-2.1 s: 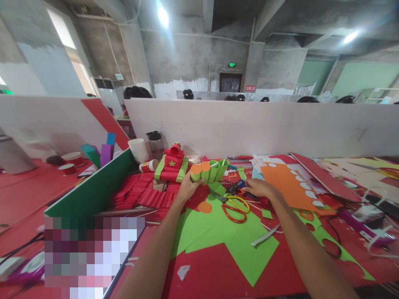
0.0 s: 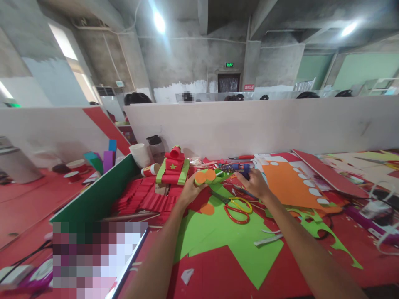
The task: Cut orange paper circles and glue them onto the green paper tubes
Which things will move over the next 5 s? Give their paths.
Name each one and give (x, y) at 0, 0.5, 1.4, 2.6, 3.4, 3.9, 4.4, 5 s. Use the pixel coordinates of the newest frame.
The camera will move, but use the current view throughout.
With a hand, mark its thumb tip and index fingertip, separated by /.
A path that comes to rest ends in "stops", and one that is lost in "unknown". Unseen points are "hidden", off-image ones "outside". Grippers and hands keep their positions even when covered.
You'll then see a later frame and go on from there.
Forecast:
blue hot glue gun: (241, 169) (240, 170) (241, 169) (245, 167) (249, 166) stops
right hand: (236, 174)/(236, 177) (234, 175)/(235, 178) (235, 173)/(236, 176) (239, 171)/(245, 179) (243, 171)/(253, 178) (244, 171)/(252, 178) (244, 172)/(253, 178) (245, 174)/(250, 179)

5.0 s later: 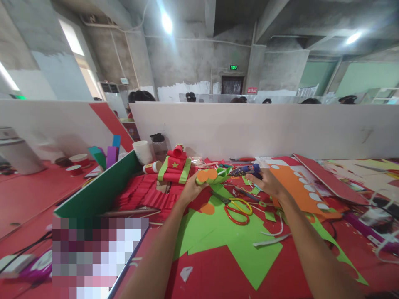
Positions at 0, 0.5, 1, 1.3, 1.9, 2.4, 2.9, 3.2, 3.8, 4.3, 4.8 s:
blue hot glue gun: (251, 169) (250, 169) (249, 170) (247, 170) (244, 171) (243, 172) (245, 169) (244, 170) (250, 166) (251, 166) (261, 162)
right hand: (247, 176)/(251, 180) (247, 176)/(254, 180) (245, 177)/(253, 182) (244, 177)/(251, 182) (241, 177)/(245, 181) (238, 177)/(239, 178) (240, 175)/(242, 179) (240, 175)/(242, 178) (245, 171)/(248, 175) (246, 172)/(251, 178) (259, 166)/(259, 176)

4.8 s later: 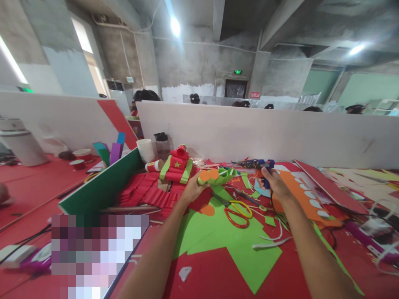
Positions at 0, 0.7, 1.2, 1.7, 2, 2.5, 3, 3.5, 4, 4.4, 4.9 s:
blue hot glue gun: (264, 165) (264, 167) (256, 177) (246, 188) (246, 189) (249, 191) stops
orange paper circle: (210, 211) (210, 211) (210, 211) (210, 211) (210, 211) (211, 208) (212, 205) (215, 201) (219, 192) (234, 169) (223, 169)
right hand: (262, 170)/(261, 180) (266, 181)/(264, 173) (259, 187)/(258, 187) (249, 196)/(250, 196) (247, 193)/(251, 192) (208, 217)/(206, 211) (213, 203)/(211, 202) (215, 199)/(216, 198) (222, 195)/(221, 194) (234, 167)/(234, 168) (220, 164)/(223, 165)

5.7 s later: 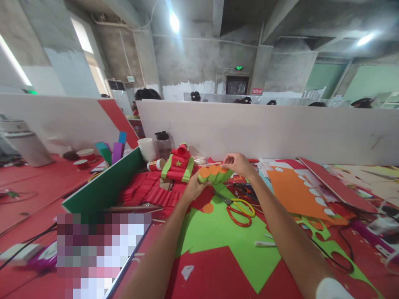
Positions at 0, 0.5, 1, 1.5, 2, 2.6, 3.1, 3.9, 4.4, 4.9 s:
right hand: (221, 165)/(225, 166) (220, 165)/(225, 165) (223, 161)/(227, 162) (223, 166)/(219, 161) (223, 167)/(219, 162) (220, 167)/(220, 163) (220, 167)/(218, 164) (220, 168)/(218, 163) (222, 165)/(219, 162) (225, 172)/(221, 163)

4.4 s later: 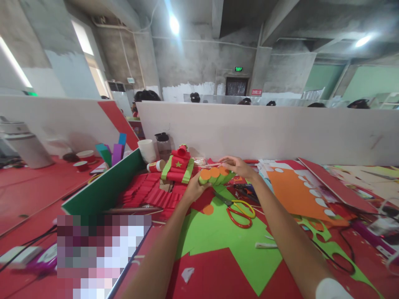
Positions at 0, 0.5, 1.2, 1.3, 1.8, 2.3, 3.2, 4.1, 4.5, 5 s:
right hand: (222, 166)/(219, 163) (225, 173)/(221, 164) (230, 180)/(221, 164) (230, 179)/(220, 164) (229, 176)/(219, 164) (230, 175)/(217, 164) (229, 176)/(218, 166) (227, 174)/(218, 166) (227, 166)/(221, 172) (228, 176)/(224, 175)

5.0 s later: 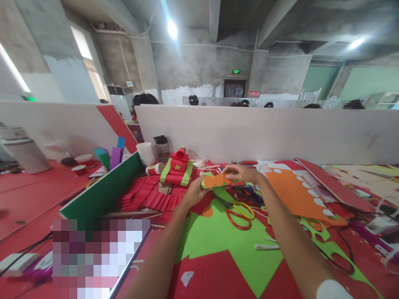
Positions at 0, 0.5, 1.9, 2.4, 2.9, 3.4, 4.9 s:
bundle of green paper tubes: (216, 181) (216, 181) (216, 181) (217, 180) (217, 179) (212, 175) (207, 175)
orange paper circle: (226, 179) (226, 179) (226, 180) (227, 179) (226, 176) (217, 170) (214, 166)
left hand: (213, 188)/(212, 180) (213, 188)/(212, 179) (213, 188)/(212, 179) (213, 188)/(212, 179) (213, 187)/(211, 178) (209, 184)/(206, 176) (203, 179)/(197, 171)
right hand: (226, 178)/(222, 177) (226, 179)/(220, 176) (224, 176)/(221, 176) (227, 175)/(226, 176) (229, 172)/(224, 173) (229, 181)/(222, 171) (240, 164)/(242, 166)

